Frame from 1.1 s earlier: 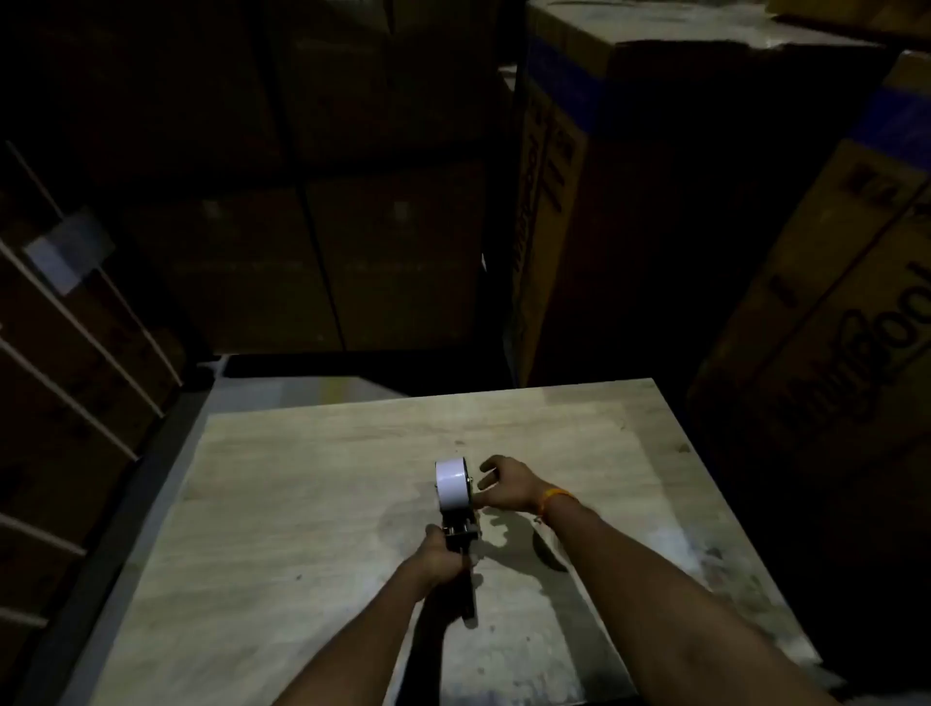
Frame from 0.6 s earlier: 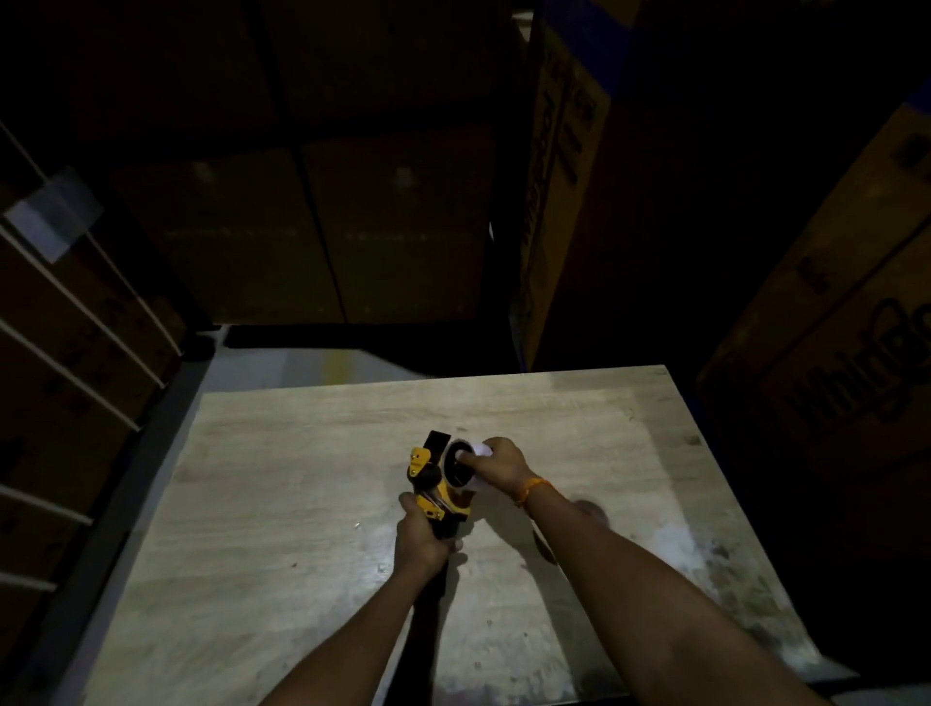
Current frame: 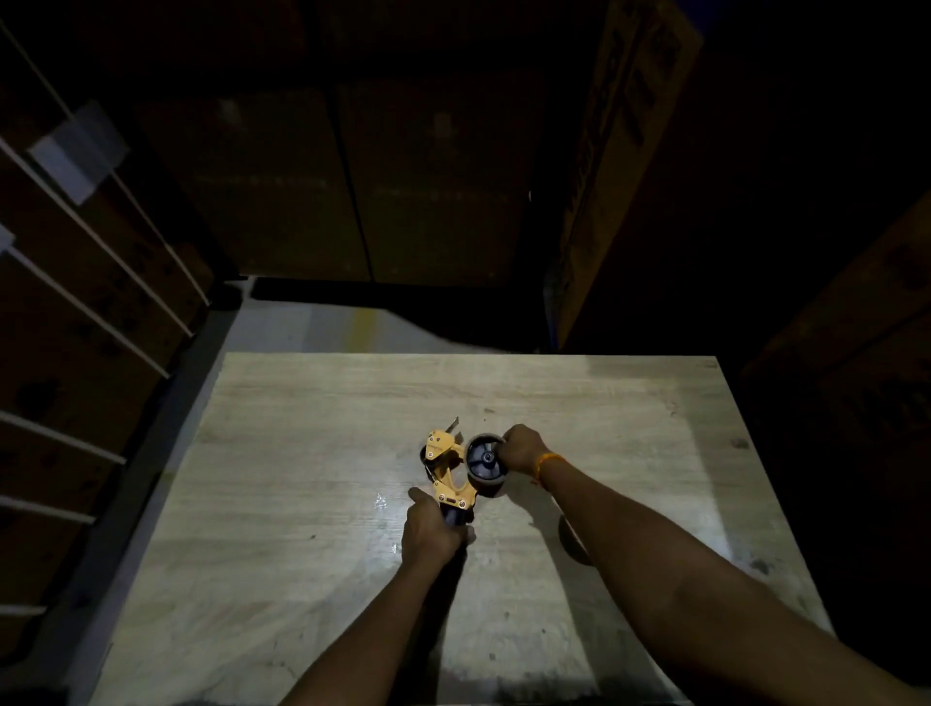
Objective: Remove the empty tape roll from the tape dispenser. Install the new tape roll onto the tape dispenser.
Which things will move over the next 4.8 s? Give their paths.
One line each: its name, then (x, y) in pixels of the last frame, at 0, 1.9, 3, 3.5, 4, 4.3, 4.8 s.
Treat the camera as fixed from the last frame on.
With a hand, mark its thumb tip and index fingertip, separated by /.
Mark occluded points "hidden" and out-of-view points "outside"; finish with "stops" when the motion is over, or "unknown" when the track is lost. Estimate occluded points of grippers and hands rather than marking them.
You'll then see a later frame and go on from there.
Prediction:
empty cardboard tape core: (487, 463) (481, 450) (487, 456) (497, 400) (584, 455) stops
full roll of clear tape: (605, 533) (605, 533) (605, 533) (605, 533) (605, 533) (612, 527) (546, 473)
left hand: (477, 535)/(426, 504) (471, 528)/(451, 528) (477, 525)/(451, 508) (468, 502)/(455, 497) (476, 523)/(429, 507) (477, 530)/(435, 512) (481, 546)/(443, 524)
right hand: (499, 450)/(510, 460) (487, 441)/(498, 450) (490, 478)/(472, 440) (486, 424)/(505, 380) (574, 478)/(595, 435) (582, 523)/(616, 482) (523, 490)/(541, 431)

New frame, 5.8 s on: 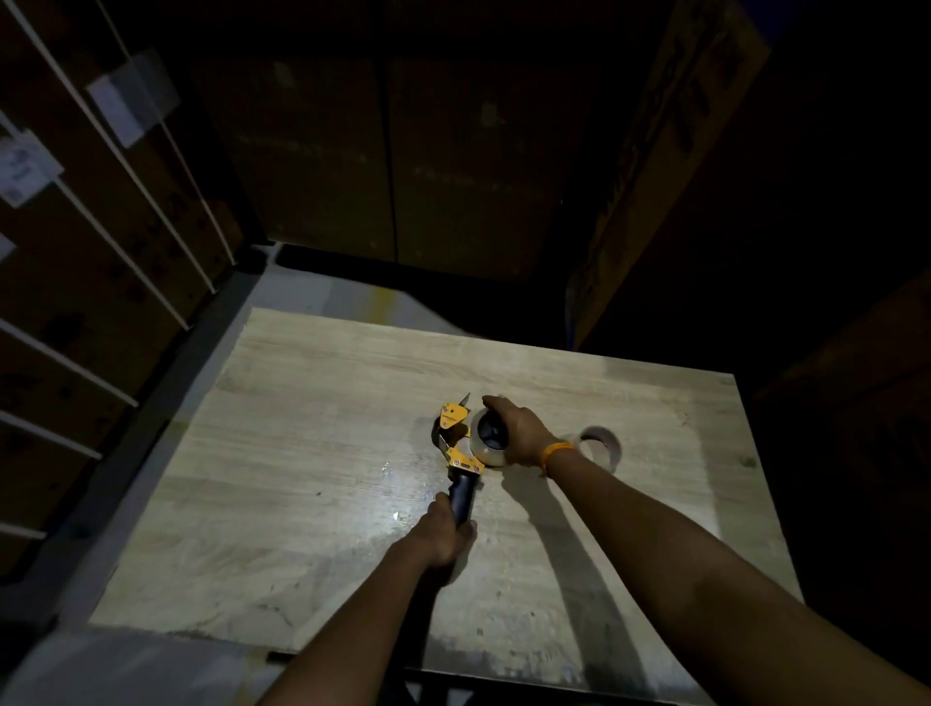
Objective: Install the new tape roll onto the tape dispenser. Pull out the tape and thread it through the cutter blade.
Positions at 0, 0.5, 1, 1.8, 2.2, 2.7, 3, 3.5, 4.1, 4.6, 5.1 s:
yellow and black tape dispenser: (464, 456) (464, 454) (463, 455) (460, 453) (454, 455) (457, 454) (464, 459) (472, 467) (471, 469) (467, 471) (485, 471)
left hand: (475, 522)/(452, 507) (476, 522)/(447, 501) (476, 524)/(448, 502) (474, 528)/(448, 497) (479, 535)/(452, 505) (456, 505)/(446, 514) (444, 445)/(436, 451) (451, 450)/(452, 446) (453, 452)/(441, 451) (442, 481)/(431, 480) (422, 462)/(414, 452)
right hand: (500, 452)/(489, 397) (550, 463)/(542, 436) (513, 447)/(507, 436) (442, 480)/(457, 451) (458, 468)/(453, 455) (455, 486)/(480, 455) (444, 510)/(471, 513) (453, 521)/(479, 520) (455, 518)/(475, 510) (462, 511)/(485, 505) (495, 509)/(505, 511)

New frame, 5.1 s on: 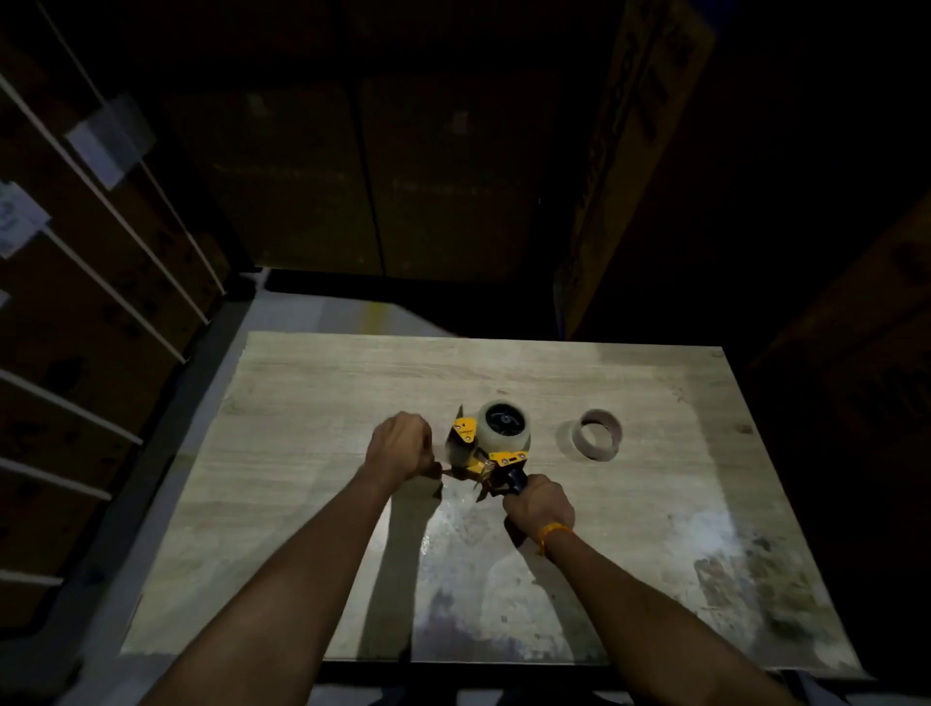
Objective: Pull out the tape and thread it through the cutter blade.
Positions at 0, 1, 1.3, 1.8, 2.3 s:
yellow and black tape dispenser: (493, 463) (495, 470) (500, 456) (507, 433) (510, 426)
full roll of clear tape: (503, 428) (482, 446) (493, 429) (501, 409) (504, 403)
left hand: (431, 460)/(422, 452) (448, 391)/(452, 390) (462, 373)/(465, 370) (463, 353)/(476, 350) (467, 339)/(481, 338)
right hand: (506, 498)/(517, 499) (496, 489)/(515, 531) (508, 471)/(502, 511) (514, 437)/(521, 493) (503, 434)/(523, 485)

